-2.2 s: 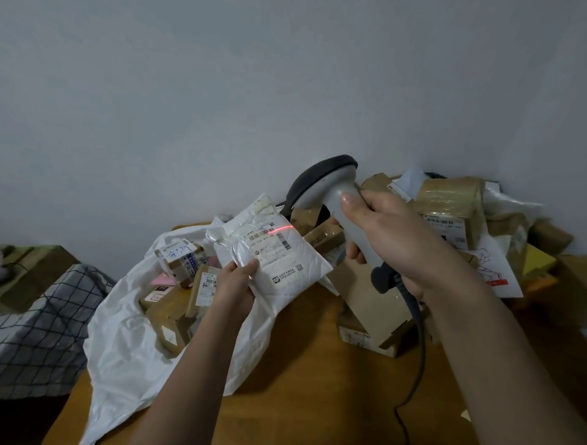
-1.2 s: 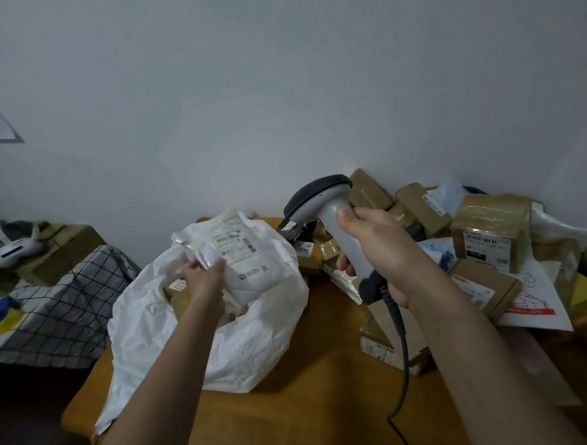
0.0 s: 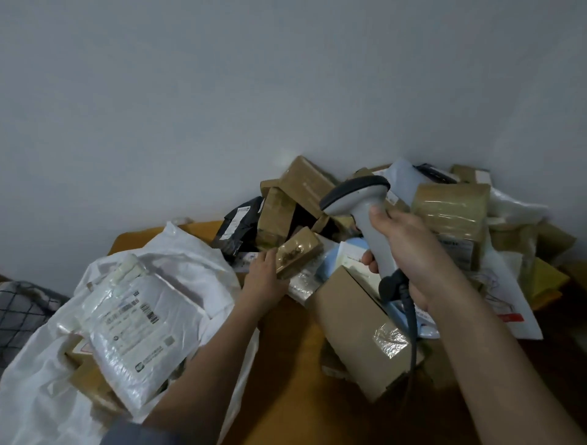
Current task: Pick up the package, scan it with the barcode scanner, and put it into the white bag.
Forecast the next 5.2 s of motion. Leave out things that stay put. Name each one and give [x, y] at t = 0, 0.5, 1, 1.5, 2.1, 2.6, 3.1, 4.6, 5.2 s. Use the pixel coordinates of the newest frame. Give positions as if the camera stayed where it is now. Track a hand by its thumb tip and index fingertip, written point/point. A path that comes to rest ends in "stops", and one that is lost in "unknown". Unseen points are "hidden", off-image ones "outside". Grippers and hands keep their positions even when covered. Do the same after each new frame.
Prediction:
gray barcode scanner: [367, 215] [388, 214] [401, 230] [393, 244] [373, 257] [350, 271] [369, 266] [264, 313] [247, 298]
large white bag: [119, 349] [119, 349] [119, 349] [119, 349] [119, 349] [119, 349] [119, 349] [165, 364] [163, 360]
small taped cardboard box: [297, 251] [302, 243] [329, 251] [318, 287] [288, 321] [254, 304] [253, 300] [166, 358] [183, 356]
left hand: [289, 277]/[279, 250] [292, 275]/[282, 260] [297, 274]/[294, 250] [276, 273]/[260, 241] [268, 310]/[255, 281] [250, 306]/[249, 304] [247, 307]/[242, 307] [163, 354]/[162, 299] [175, 340]/[171, 298]
right hand: [370, 204]/[357, 221] [391, 203]/[378, 220] [378, 219]/[381, 232] [358, 254]/[378, 247] [348, 265]/[357, 263] [355, 266]/[336, 287] [375, 264]/[353, 285] [237, 333]/[260, 320] [223, 314]/[246, 299]

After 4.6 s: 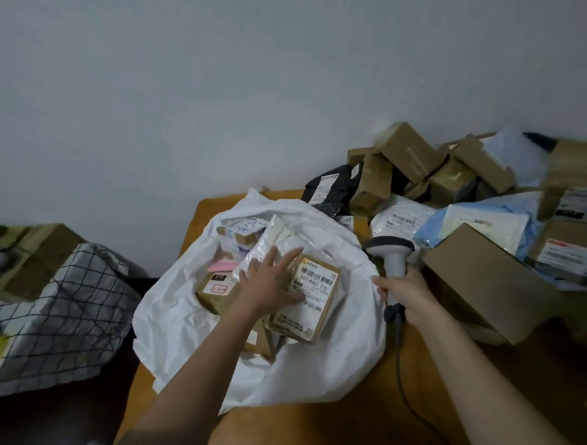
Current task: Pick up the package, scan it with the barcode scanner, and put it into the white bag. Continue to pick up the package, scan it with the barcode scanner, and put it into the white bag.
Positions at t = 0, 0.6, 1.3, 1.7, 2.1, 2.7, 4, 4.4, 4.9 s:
gray barcode scanner: [394, 262] [394, 243] [358, 244] [318, 165] [310, 153] [348, 239] [477, 200] [455, 190] [445, 195]
large white bag: [261, 317] [267, 311] [274, 322] [234, 294] [220, 296] [249, 320] [182, 322] stops
small taped cardboard box: [306, 298] [313, 300] [266, 313] stops
left hand: [305, 294]/[303, 244] [316, 282]/[302, 246] [173, 337]/[173, 343] [35, 296]/[62, 296] outside/[9, 325] [70, 347]/[55, 346] [355, 285]/[347, 283] [346, 240]/[309, 239] [351, 245]/[320, 242]
right hand: [371, 279]/[386, 270] [373, 257]/[388, 246] [342, 268]/[354, 265] [290, 189]/[311, 169] [281, 177]/[299, 158] [336, 264]/[349, 250] [467, 210]/[465, 211] [445, 197]/[444, 198] [436, 202]/[435, 204]

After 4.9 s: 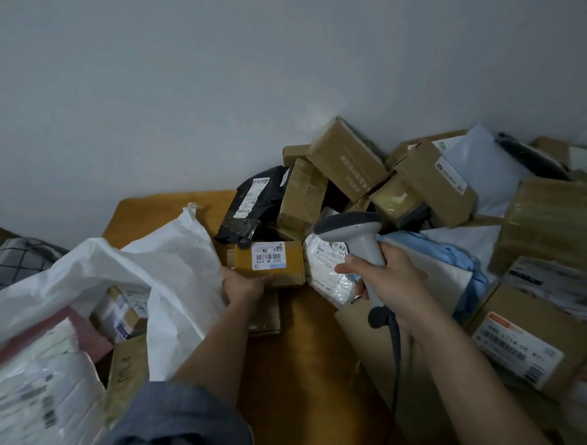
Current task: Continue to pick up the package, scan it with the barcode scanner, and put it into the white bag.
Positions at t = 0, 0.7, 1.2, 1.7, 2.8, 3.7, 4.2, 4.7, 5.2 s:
gray barcode scanner: [360, 244] [394, 264] [406, 308] [407, 309] [284, 363] [370, 264] [352, 257] [361, 260] [388, 292]
small orange-brown box: [267, 262] [263, 280] [296, 340] [268, 295] [19, 394] [91, 365] stops
flat brown box with white label: [265, 314] [265, 314] [265, 314] [265, 314] [265, 314] [265, 314] [271, 300] [278, 301] [283, 304]
left hand: [270, 277]/[235, 270] [257, 292]/[237, 265] [264, 327]/[265, 308] [237, 309]/[236, 297] [29, 397]/[6, 434] [285, 336]/[281, 321] [298, 326]/[247, 309] [299, 335]/[251, 329] [314, 339]/[284, 346]
right hand: [346, 255]/[348, 255] [363, 269]/[370, 267] [354, 309]/[374, 293] [409, 307]/[385, 324] [285, 365]/[277, 388] [373, 262]/[361, 282] [353, 256]/[346, 273] [361, 259]/[352, 276] [390, 294]/[378, 314]

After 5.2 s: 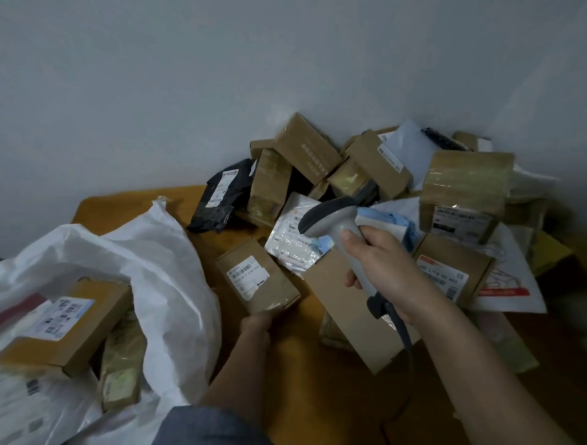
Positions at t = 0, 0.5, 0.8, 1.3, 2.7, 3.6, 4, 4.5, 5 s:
gray barcode scanner: [341, 229] [317, 223] [317, 238] [328, 278] [461, 277] [484, 241] [437, 255] [470, 254] [480, 240]
flat brown box with white label: [258, 278] [238, 262] [230, 265] [221, 272] [37, 412] stops
flat brown box with red-marked 010 label: [358, 310] [358, 310] [358, 310] [358, 310] [358, 310] [355, 303] [322, 309] [294, 269] [331, 307]
left hand: [287, 306]/[260, 320] [256, 301]/[246, 300] [248, 305]/[235, 304] [240, 313]/[229, 309] [277, 316]/[255, 290] [376, 315]/[343, 269] [344, 311]/[300, 281] [300, 305]/[281, 290] [309, 296]/[280, 271]
right hand: [343, 230]/[335, 248] [320, 219]/[310, 240] [319, 235]/[308, 260] [333, 281]/[309, 312] [474, 266]/[439, 286] [491, 236]/[467, 261] [440, 247]/[428, 277] [477, 251]/[450, 276] [437, 271]/[455, 257]

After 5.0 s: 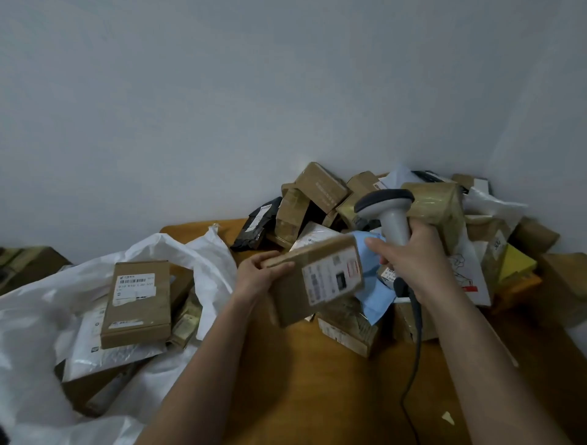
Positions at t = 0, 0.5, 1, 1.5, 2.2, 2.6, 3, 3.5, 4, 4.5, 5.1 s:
gray barcode scanner: [392, 218] [342, 265] [368, 247] [347, 233] [312, 233] [261, 249] [276, 240] [333, 220] [340, 219] [339, 220] [320, 232]
flat brown box with red-marked 010 label: [314, 280] [312, 323] [311, 261] [289, 270] [234, 266] [146, 311] [158, 333] [166, 340] stops
small white envelope: [349, 249] [349, 249] [349, 249] [349, 249] [349, 249] [349, 249] [349, 249] [349, 249] [294, 273] [294, 265] [267, 261]
left hand: [294, 263]/[280, 252] [291, 265]/[286, 245] [308, 313]/[303, 298] [290, 299]/[283, 301] [223, 292]/[222, 294] [139, 309]/[108, 290] [183, 334]/[188, 321] [260, 298]/[263, 294] [282, 311]/[298, 283] [277, 293]/[281, 292] [263, 286]/[266, 283]
right hand: [365, 237]/[382, 233] [325, 300]/[346, 270] [340, 258]/[355, 262] [348, 232]/[340, 250] [313, 233]/[308, 249] [261, 249]/[260, 266] [277, 238]/[275, 254] [332, 219]/[327, 232] [338, 217]/[339, 232] [337, 219]/[334, 232] [322, 231]/[317, 250]

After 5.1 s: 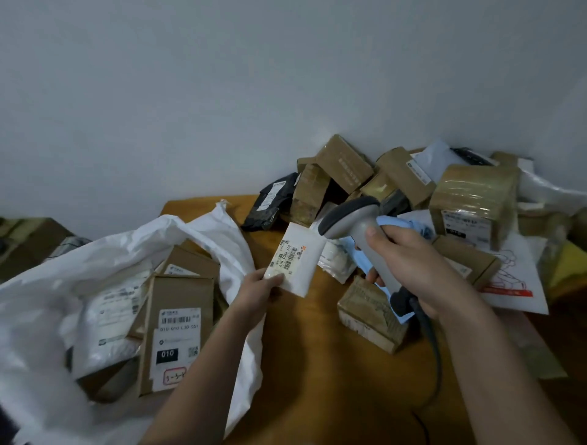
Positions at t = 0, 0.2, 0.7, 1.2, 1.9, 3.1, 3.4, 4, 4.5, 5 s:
gray barcode scanner: [361, 228] [350, 246] [356, 257] [352, 269] [357, 239] [341, 253] [346, 253] [308, 250] [356, 234] [472, 193]
small white envelope: [295, 259] [286, 268] [283, 276] [282, 283] [251, 252] [258, 263] [255, 265] [175, 280] [118, 307] [118, 307]
left hand: [282, 277]/[284, 273] [273, 280]/[271, 272] [254, 292]/[257, 279] [247, 295]/[255, 285] [273, 297]/[275, 286] [245, 294]/[240, 290] [243, 296]/[236, 293] [181, 313]/[156, 314] [200, 296]/[188, 284] [363, 269]/[357, 265]
right hand: [365, 227]/[356, 248] [354, 244]/[348, 265] [361, 260]/[350, 274] [361, 276]/[351, 288] [326, 249]/[344, 242] [348, 257]/[333, 271] [345, 257]/[334, 273] [309, 251]/[299, 271] [356, 226]/[349, 248] [478, 187]/[460, 214]

